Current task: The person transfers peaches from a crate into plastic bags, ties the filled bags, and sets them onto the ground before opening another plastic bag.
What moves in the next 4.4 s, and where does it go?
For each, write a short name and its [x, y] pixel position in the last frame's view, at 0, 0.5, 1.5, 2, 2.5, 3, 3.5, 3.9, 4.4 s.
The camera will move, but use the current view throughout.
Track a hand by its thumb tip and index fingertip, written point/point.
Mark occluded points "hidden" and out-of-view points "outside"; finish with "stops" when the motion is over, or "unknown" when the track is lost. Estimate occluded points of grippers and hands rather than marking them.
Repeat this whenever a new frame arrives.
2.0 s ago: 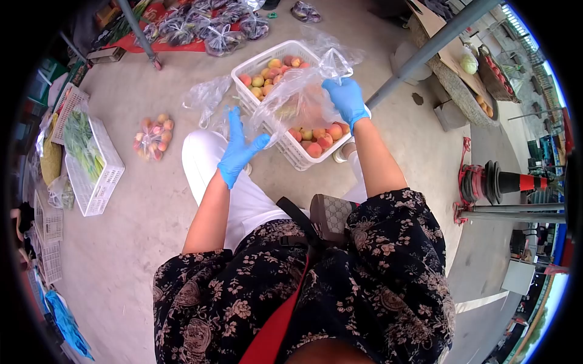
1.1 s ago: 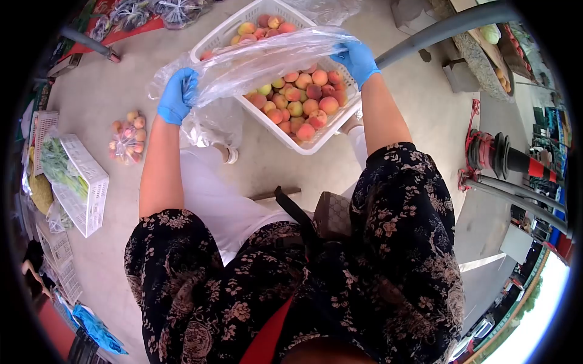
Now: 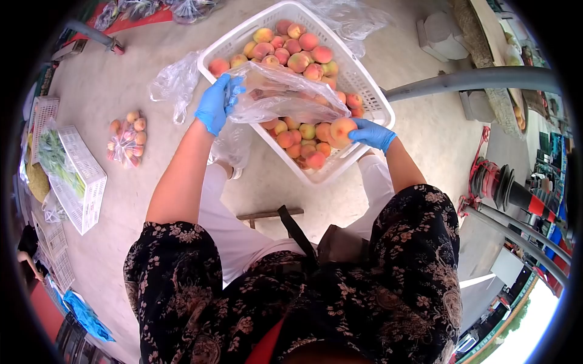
clear plastic bag: [284, 96] [295, 121] [281, 119] [283, 120] [277, 118] [268, 115] [275, 116] [283, 106] [266, 108]
orange peach: [343, 131] [300, 127] hidden hidden hidden hidden hidden hidden hidden
yellow and red pair of peaches: hidden hidden [299, 61] [335, 90] hidden hidden hidden hidden hidden
pink peach: hidden hidden hidden hidden [297, 52] [279, 54] [279, 115] hidden hidden
left hand: [226, 77]/[240, 80] [255, 93]/[262, 100] [246, 103]/[249, 109] [246, 100]/[248, 103] [240, 102]/[245, 107] [236, 98]/[242, 102] [244, 99]/[256, 101] [245, 101]/[256, 105] [241, 103]/[253, 107]
right hand: [348, 136]/[337, 125] [300, 131]/[306, 118] [307, 77]/[284, 57] [356, 94]/[328, 70] [286, 78]/[288, 80] [276, 65]/[281, 44] [290, 108]/[291, 99] [314, 54]/[317, 45] [257, 55]/[269, 48]

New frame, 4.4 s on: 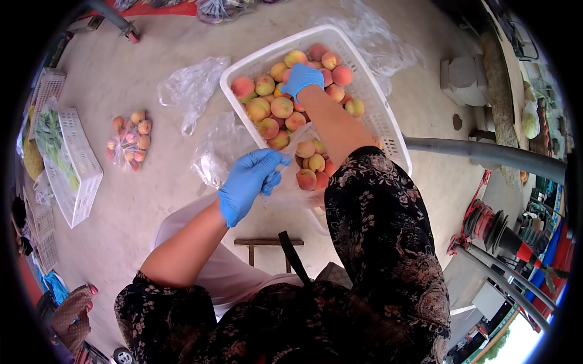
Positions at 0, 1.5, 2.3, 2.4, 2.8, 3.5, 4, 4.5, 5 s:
clear plastic bag: [303, 168] [307, 168] [304, 166] [308, 169] [313, 167] [333, 175] [354, 169] [349, 176] [336, 181]
pair of red peaches: hidden [310, 87] [310, 93] [314, 94] [314, 95] [434, 165] [394, 198] [417, 189] hidden
left hand: [277, 157]/[288, 162] [278, 167]/[287, 169] [274, 167]/[285, 166] [276, 168]/[287, 166] [281, 168]/[293, 165] [288, 154]/[297, 146] [330, 146]/[322, 133] [311, 151]/[313, 140] [286, 171]/[298, 157]
right hand: [288, 83]/[301, 76] [307, 94]/[296, 81] [303, 109]/[306, 96] [304, 110]/[309, 95] [303, 111]/[308, 97] [445, 162]/[426, 150] [392, 194]/[393, 197] [410, 166]/[404, 164] [374, 147]/[378, 141]

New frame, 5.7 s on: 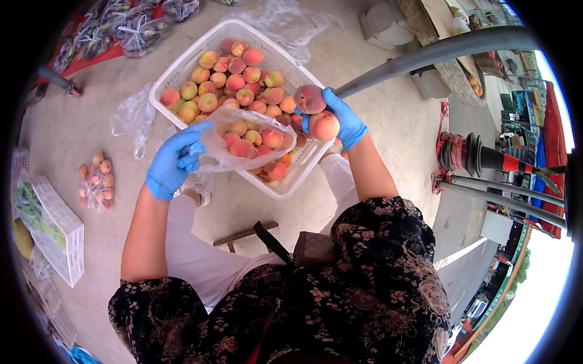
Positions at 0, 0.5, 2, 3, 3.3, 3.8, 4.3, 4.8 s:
clear plastic bag: [246, 141] [258, 132] [244, 134] [219, 128] [214, 132] [204, 121] [206, 126] [211, 139]
dark red and pale pair of peaches: [317, 112] [328, 110] [239, 142] hidden hidden hidden hidden hidden
pair of yellow-orange peaches: hidden hidden hidden [257, 119] [240, 139] hidden hidden hidden
yellow and red pair of peaches: hidden hidden hidden hidden hidden [239, 53] [241, 63] [223, 130]
left hand: [195, 134]/[209, 125] [207, 118]/[217, 108] [197, 153]/[211, 135] [185, 146]/[199, 129] [176, 146]/[192, 132] [167, 151]/[182, 139] [168, 150]/[184, 135] [183, 158]/[194, 143]
right hand: [328, 88]/[304, 96] [329, 102]/[318, 97] [236, 128]/[233, 129] [268, 109]/[240, 106] [234, 145]/[230, 133] [232, 69]/[240, 54] [249, 51]/[243, 55] [218, 116]/[224, 116]

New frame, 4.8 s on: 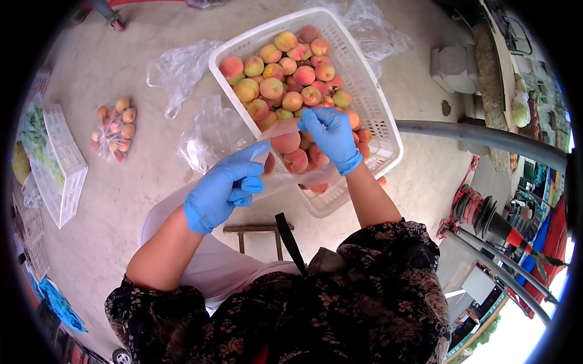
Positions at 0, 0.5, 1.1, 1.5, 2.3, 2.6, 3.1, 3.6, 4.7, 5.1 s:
clear plastic bag: [296, 155] [297, 150] [289, 156] [277, 146] [321, 168] [294, 163] [298, 150] [335, 117] [291, 122] [322, 131]
yellow-pink peach: hidden [318, 86] [310, 144] hidden hidden hidden hidden hidden hidden hidden
pair of yellow-green peaches: hidden hidden hidden [258, 80] [291, 140] [306, 138] hidden hidden hidden hidden
left hand: [259, 168]/[269, 147] [253, 157]/[265, 140] [253, 162]/[266, 146] [248, 165]/[261, 153] [273, 159]/[290, 145] [267, 176]/[277, 146] [254, 175]/[267, 143] [256, 141]/[276, 116] [263, 148]/[271, 139] [272, 144]/[280, 148]
right hand: [300, 122]/[304, 124] [318, 87]/[312, 85] [310, 152]/[303, 144] [240, 97]/[261, 79] [277, 171]/[287, 135] [307, 145]/[309, 121] [346, 138]/[352, 132] [421, 99]/[421, 121] [306, 91]/[300, 70] [368, 124]/[368, 123]

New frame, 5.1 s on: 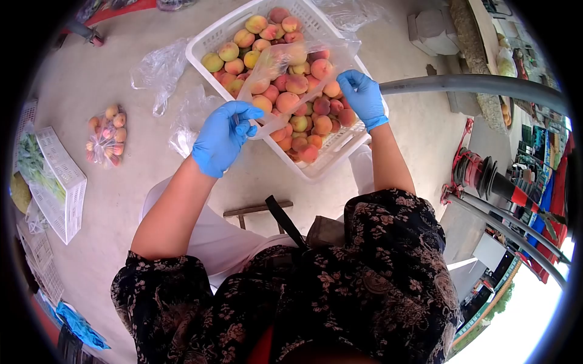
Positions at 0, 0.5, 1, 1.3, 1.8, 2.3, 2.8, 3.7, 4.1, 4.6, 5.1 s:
clear plastic bag: [290, 86] [302, 80] [298, 78] [288, 81] [289, 82] [321, 96] [304, 109] [306, 103] [324, 99] [315, 91] [315, 89]
dark red peach: hidden hidden [340, 120] [333, 96] hidden hidden hidden hidden hidden hidden hidden
left hand: [244, 106]/[252, 109] [253, 98]/[263, 99] [251, 100]/[262, 101] [252, 103]/[263, 104] [256, 106]/[266, 107] [272, 61]/[289, 54] [332, 112]/[339, 106] [321, 102]/[328, 101] [288, 87]/[288, 86] [279, 84]/[271, 94] [282, 86]/[292, 66]
right hand: [341, 81]/[342, 81] [342, 98]/[342, 97] [339, 124]/[340, 112] [323, 105]/[335, 82] [334, 44]/[353, 35] [395, 57]/[380, 57] [350, 112]/[331, 107] [341, 97]/[340, 101] [359, 91]/[362, 98] [360, 78]/[360, 81] [348, 74]/[338, 65]

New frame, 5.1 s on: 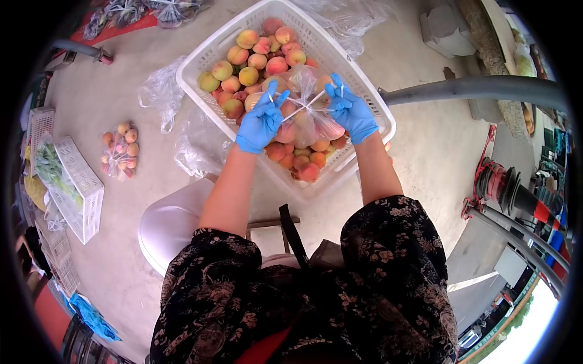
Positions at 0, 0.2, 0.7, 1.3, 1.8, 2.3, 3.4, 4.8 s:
clear plastic bag: [303, 107] [303, 110] [300, 110] [305, 104] [305, 120] [263, 165] [106, 222] [114, 346]
clear plastic bag: [201, 146] [201, 146] [201, 146] [201, 146] [201, 146] [201, 146] [201, 146] [272, 108]
left hand: [263, 108]/[276, 83] [291, 109]/[294, 81] [300, 115]/[305, 108] [266, 92]/[258, 103] [318, 106]/[320, 121] [291, 74]/[301, 80] [79, 220]/[87, 219] [129, 175]/[145, 153]
right hand: [341, 86]/[330, 77] [320, 95]/[307, 94] [316, 104]/[309, 104] [345, 91]/[348, 99] [320, 126]/[325, 129] [344, 150]/[346, 133] [228, 185]/[229, 165] [214, 312]/[198, 302]

